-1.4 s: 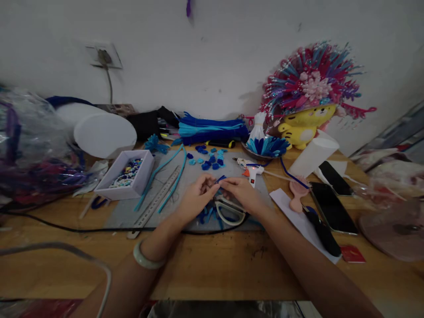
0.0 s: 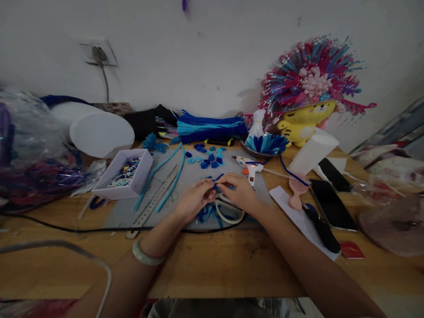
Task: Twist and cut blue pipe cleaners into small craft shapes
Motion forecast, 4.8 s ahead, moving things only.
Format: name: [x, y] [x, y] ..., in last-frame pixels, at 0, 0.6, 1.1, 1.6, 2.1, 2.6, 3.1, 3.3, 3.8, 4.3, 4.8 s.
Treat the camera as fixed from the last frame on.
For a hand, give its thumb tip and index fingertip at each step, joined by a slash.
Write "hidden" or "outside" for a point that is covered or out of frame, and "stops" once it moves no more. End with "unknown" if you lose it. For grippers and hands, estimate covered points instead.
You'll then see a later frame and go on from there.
right hand: [218, 186]/[216, 188] [216, 187]/[221, 190] [216, 185]/[217, 184] [218, 182]/[222, 189] [220, 189]/[220, 194] [217, 182]/[220, 187] [217, 188]/[221, 192] [217, 179]/[217, 178] [217, 182]/[217, 182] [216, 185]/[216, 187] [215, 182]/[217, 187]

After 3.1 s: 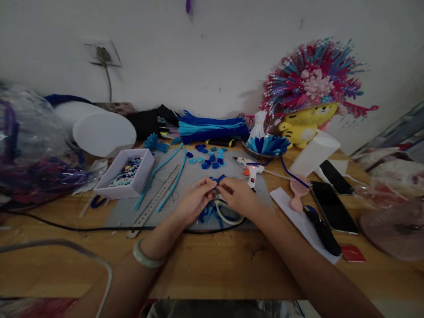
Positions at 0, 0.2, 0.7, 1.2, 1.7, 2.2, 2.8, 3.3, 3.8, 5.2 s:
left hand: [217, 183]/[213, 187] [215, 180]/[217, 180] [217, 186]/[216, 183] [217, 186]/[216, 190] [214, 188]/[216, 187] [214, 188]/[212, 188] [215, 182]/[214, 185] [214, 187]/[214, 188] stops
right hand: [218, 189]/[222, 192] [218, 179]/[218, 179] [218, 183]/[218, 183] [217, 186]/[216, 188] [216, 182]/[218, 187] [215, 185]/[212, 184] [216, 184]/[215, 185] [215, 184]/[216, 187] [215, 184]/[214, 182] [217, 185]/[218, 187]

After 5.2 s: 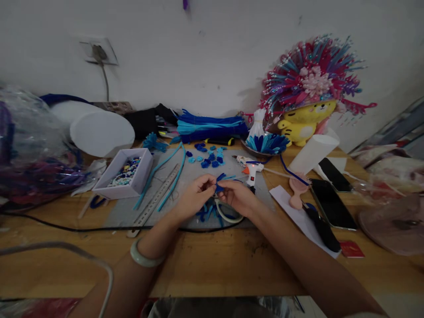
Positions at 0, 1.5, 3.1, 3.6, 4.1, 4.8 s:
small dark blue pipe cleaner petal: [219, 185] [217, 181] [215, 181] [212, 180] [200, 172] [192, 166]
white-handled scissors: [223, 208] [223, 208] [223, 208] [223, 208] [223, 208] [228, 190]
left hand: [216, 186]/[217, 187] [216, 180]/[216, 182] [216, 182]/[213, 180] [215, 181]/[210, 180] [202, 173]/[196, 173] [193, 169]/[192, 168]

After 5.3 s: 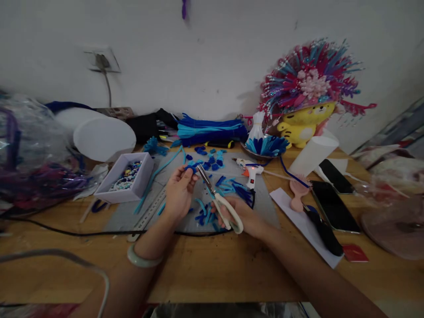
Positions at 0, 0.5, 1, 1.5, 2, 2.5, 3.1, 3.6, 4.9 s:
small dark blue pipe cleaner petal: [192, 168] [204, 179] [209, 183] [210, 185] [209, 184] [210, 185] [209, 183] stops
left hand: [193, 169]/[189, 170] [204, 179]/[202, 175] [210, 183]/[208, 180] [212, 184]/[209, 182] [212, 182]/[209, 185] [212, 183]/[210, 184] [211, 181]/[207, 188] [213, 183]/[210, 186] [209, 179]/[207, 183]
right hand: [218, 207]/[215, 211] [214, 217]/[213, 208] [211, 215]/[219, 215] [208, 219]/[217, 212] [212, 217]/[217, 215] [207, 219]/[216, 213] [210, 211]/[216, 216] [209, 211]/[216, 212] [214, 201]/[218, 210]

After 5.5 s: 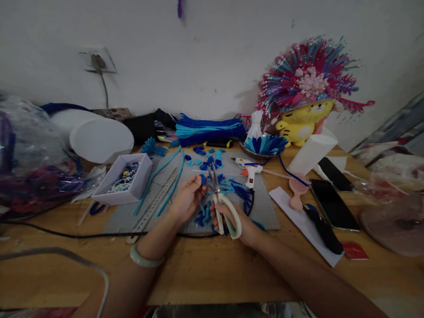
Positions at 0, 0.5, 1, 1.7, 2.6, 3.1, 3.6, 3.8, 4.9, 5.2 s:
small dark blue pipe cleaner petal: [203, 179] [193, 176] [197, 151] stops
long light blue pipe cleaner: [153, 177] [153, 177] [153, 177] [162, 152] [232, 181] [236, 182] [234, 184] [234, 182] [230, 189] [229, 192]
left hand: [205, 177]/[205, 182] [197, 174]/[194, 176] [197, 155]/[196, 153] [169, 153]/[171, 154] [205, 179]/[208, 180] [190, 182]/[198, 173] [184, 183]/[194, 176] [194, 179]/[198, 182] [212, 177]/[209, 183] [212, 177]/[209, 182]
right hand: [213, 205]/[214, 214] [213, 204]/[214, 214] [216, 199]/[213, 208] [215, 201]/[220, 208] [238, 183]/[232, 179] [241, 192]/[226, 179] [234, 189]/[226, 184] [234, 183]/[232, 185] [231, 188]/[229, 191] [230, 191]/[226, 193]

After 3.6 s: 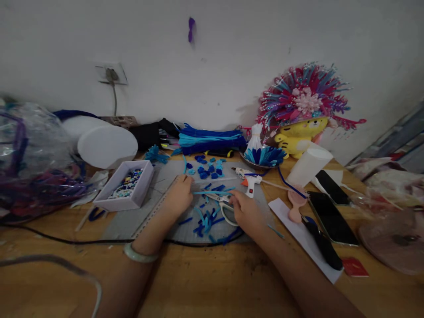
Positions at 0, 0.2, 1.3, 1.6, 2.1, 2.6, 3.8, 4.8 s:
long light blue pipe cleaner: [235, 193] [235, 192] [231, 199] [230, 201] [252, 199] [249, 197] [246, 231] [253, 186]
translucent white glue stick: hidden [218, 170] [220, 166] [218, 165] [262, 207] [251, 194] [240, 185] [248, 198]
left hand: [185, 191]/[194, 184] [195, 187]/[199, 190] [214, 187]/[210, 192] [213, 186]/[211, 191] [230, 219]/[229, 227] [216, 202]/[217, 202] [221, 196]/[216, 203] [222, 209]/[220, 216]
right hand: [234, 199]/[226, 193] [235, 193]/[232, 195] [231, 198]/[229, 201] [230, 201]/[226, 203] [237, 200]/[226, 199] [234, 187]/[225, 203] [225, 204]/[219, 207] [224, 200]/[226, 210]

